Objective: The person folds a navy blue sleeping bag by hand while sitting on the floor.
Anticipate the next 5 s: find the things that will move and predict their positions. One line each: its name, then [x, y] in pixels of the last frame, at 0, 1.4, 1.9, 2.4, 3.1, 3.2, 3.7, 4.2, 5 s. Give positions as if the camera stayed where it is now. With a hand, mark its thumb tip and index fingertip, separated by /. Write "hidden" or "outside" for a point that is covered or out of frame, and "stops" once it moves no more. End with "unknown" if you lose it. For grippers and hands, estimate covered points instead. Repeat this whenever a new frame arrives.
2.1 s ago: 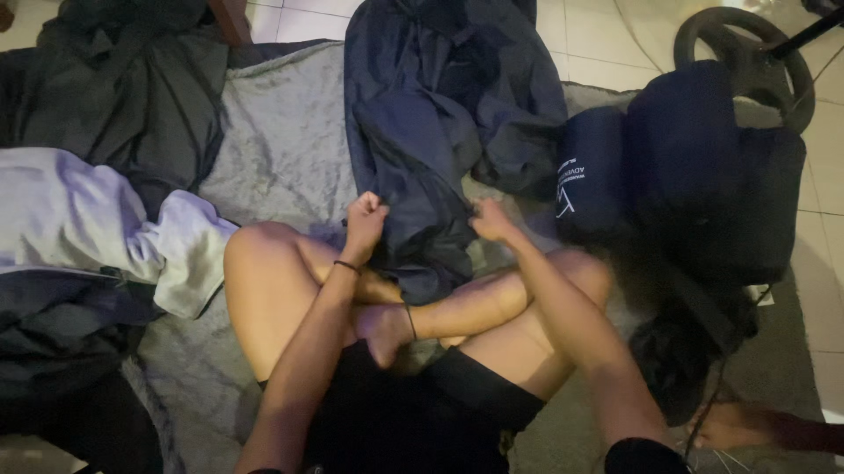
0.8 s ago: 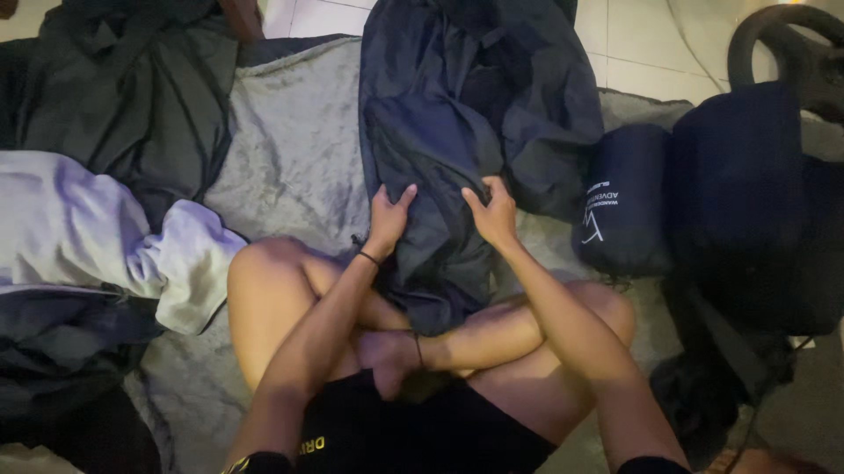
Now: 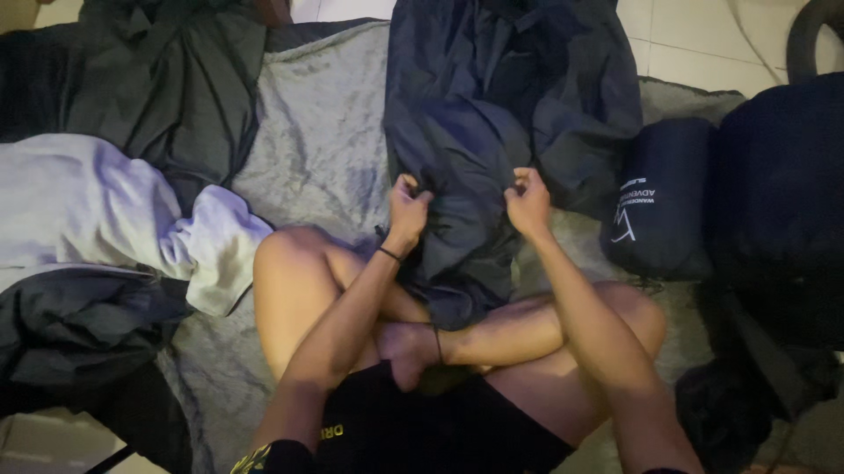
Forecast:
left hand: [434, 194]/[419, 185] [449, 202]/[449, 190] [450, 173]/[427, 142] [448, 188]/[445, 164] [446, 214]/[448, 169] [450, 213]/[449, 172] [459, 196]/[449, 163] [458, 190]/[451, 170] [448, 174]/[450, 188]
right hand: [507, 192]/[514, 171] [480, 192]/[492, 194] [469, 218]/[487, 228] [476, 218]/[508, 174] [467, 233]/[484, 170] [466, 232]/[485, 170] [466, 232]/[483, 172] [460, 233]/[477, 175] [454, 235]/[467, 182]

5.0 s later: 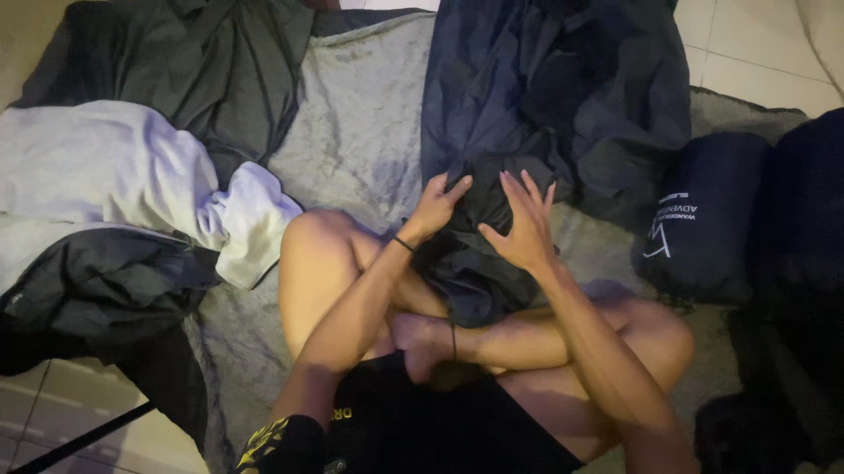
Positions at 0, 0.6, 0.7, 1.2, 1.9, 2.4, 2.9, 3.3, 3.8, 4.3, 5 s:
navy blue unrolled sleeping bag: [527, 126] [523, 127] [523, 125] [525, 125] [524, 124] [526, 131] [526, 130] [523, 132] [528, 136] [527, 138] [527, 188]
left hand: [483, 172]/[483, 186] [505, 229]/[504, 204] [506, 225]/[499, 205] [500, 219]/[476, 171] [502, 220]/[495, 206] [502, 221]/[491, 216] [507, 227]/[494, 231] [402, 181]/[402, 184] [468, 203]/[461, 215] [494, 255]/[500, 237] [398, 435]/[418, 411]
right hand: [482, 233]/[501, 181] [494, 209]/[504, 184] [498, 208]/[504, 188] [504, 205]/[506, 186] [505, 206]/[509, 193] [502, 210]/[502, 200] [525, 199]/[526, 197] [600, 172]/[601, 169] [564, 175]/[560, 179] [547, 194]/[547, 195] [586, 197]/[582, 195]

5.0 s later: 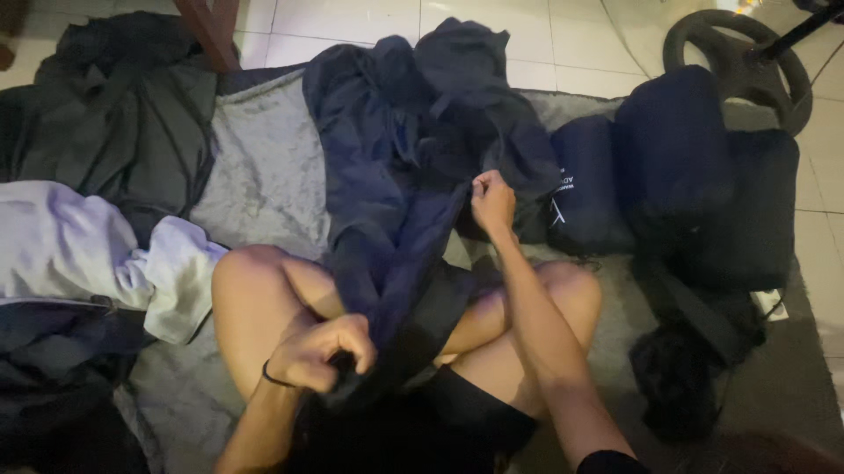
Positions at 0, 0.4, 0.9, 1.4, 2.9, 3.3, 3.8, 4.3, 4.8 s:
navy blue unrolled sleeping bag: [415, 178] [408, 185] [405, 183] [402, 184] [375, 192] [381, 185] [378, 190] stops
left hand: [326, 387]/[354, 385] [420, 308]/[398, 312] [436, 241]/[431, 240] [428, 241]/[419, 240] [233, 228]/[254, 199] [376, 235]/[367, 220] [392, 275]/[384, 278] [411, 294]/[387, 310] [408, 295]/[385, 309]
right hand: [478, 186]/[475, 186] [457, 203]/[454, 205] [442, 214]/[436, 212] [424, 220]/[427, 218] outside [394, 223]/[387, 210] [383, 259]/[382, 252] [423, 212]/[429, 216] [412, 225]/[422, 231]

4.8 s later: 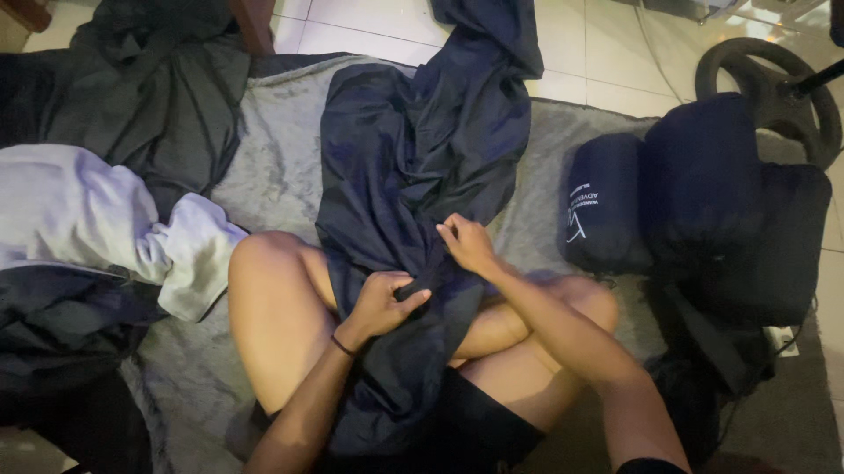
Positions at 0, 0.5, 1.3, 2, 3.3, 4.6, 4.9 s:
left hand: [429, 300]/[405, 311] [429, 299]/[411, 307] [426, 297]/[423, 283] [423, 307]/[421, 296] [423, 288]/[418, 287] [396, 299]/[395, 295] [423, 240]/[408, 250]
right hand: [437, 229]/[445, 236] [434, 230]/[441, 236] [429, 234]/[440, 243] [428, 235]/[437, 246] [454, 207]/[457, 222] [482, 204]/[482, 212] [475, 206]/[476, 214]

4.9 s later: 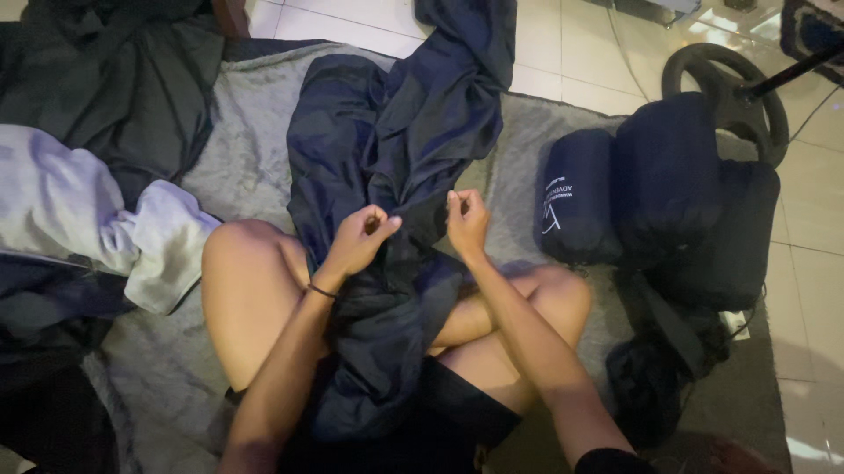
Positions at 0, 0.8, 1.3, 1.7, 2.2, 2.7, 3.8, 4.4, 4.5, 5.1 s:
left hand: [402, 227]/[387, 237] [430, 231]/[426, 226] [350, 240]/[364, 228] [267, 191]/[243, 188] [452, 234]/[431, 214] [435, 214]/[430, 223] [442, 186]/[440, 190] [450, 225]/[430, 210] [442, 225]/[412, 189] [394, 241]/[367, 167]
right hand: [454, 194]/[454, 202] [440, 202]/[442, 209] [501, 171]/[497, 178] [527, 171]/[519, 178] [492, 189]/[486, 193] [485, 182]/[482, 182] [470, 189]/[459, 200] [452, 212]/[458, 198] [454, 210]/[476, 191] [449, 204]/[446, 183]

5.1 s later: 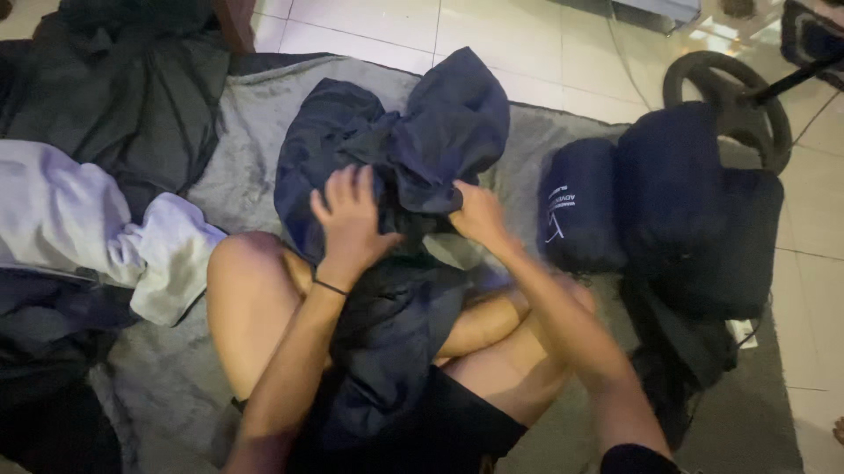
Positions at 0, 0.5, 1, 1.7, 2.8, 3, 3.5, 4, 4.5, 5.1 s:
navy blue unrolled sleeping bag: [393, 178] [397, 237] [398, 180] [403, 174] [415, 139] [417, 138] [417, 140] [412, 144] stops
left hand: [396, 250]/[368, 177] [506, 191]/[509, 161] outside [416, 324]/[369, 316] [396, 230]/[361, 207] [391, 241]/[386, 222] [411, 225]/[401, 234] [392, 224]/[337, 225] [411, 249]/[399, 203] [424, 247]/[412, 222]
right hand: [451, 212]/[448, 191] [456, 226]/[456, 185] [557, 148]/[528, 161] [431, 301]/[463, 301] [427, 235]/[445, 216] [440, 213]/[445, 217] [426, 246]/[430, 245] [432, 250]/[427, 249] [453, 240]/[440, 220] [455, 230]/[451, 203]

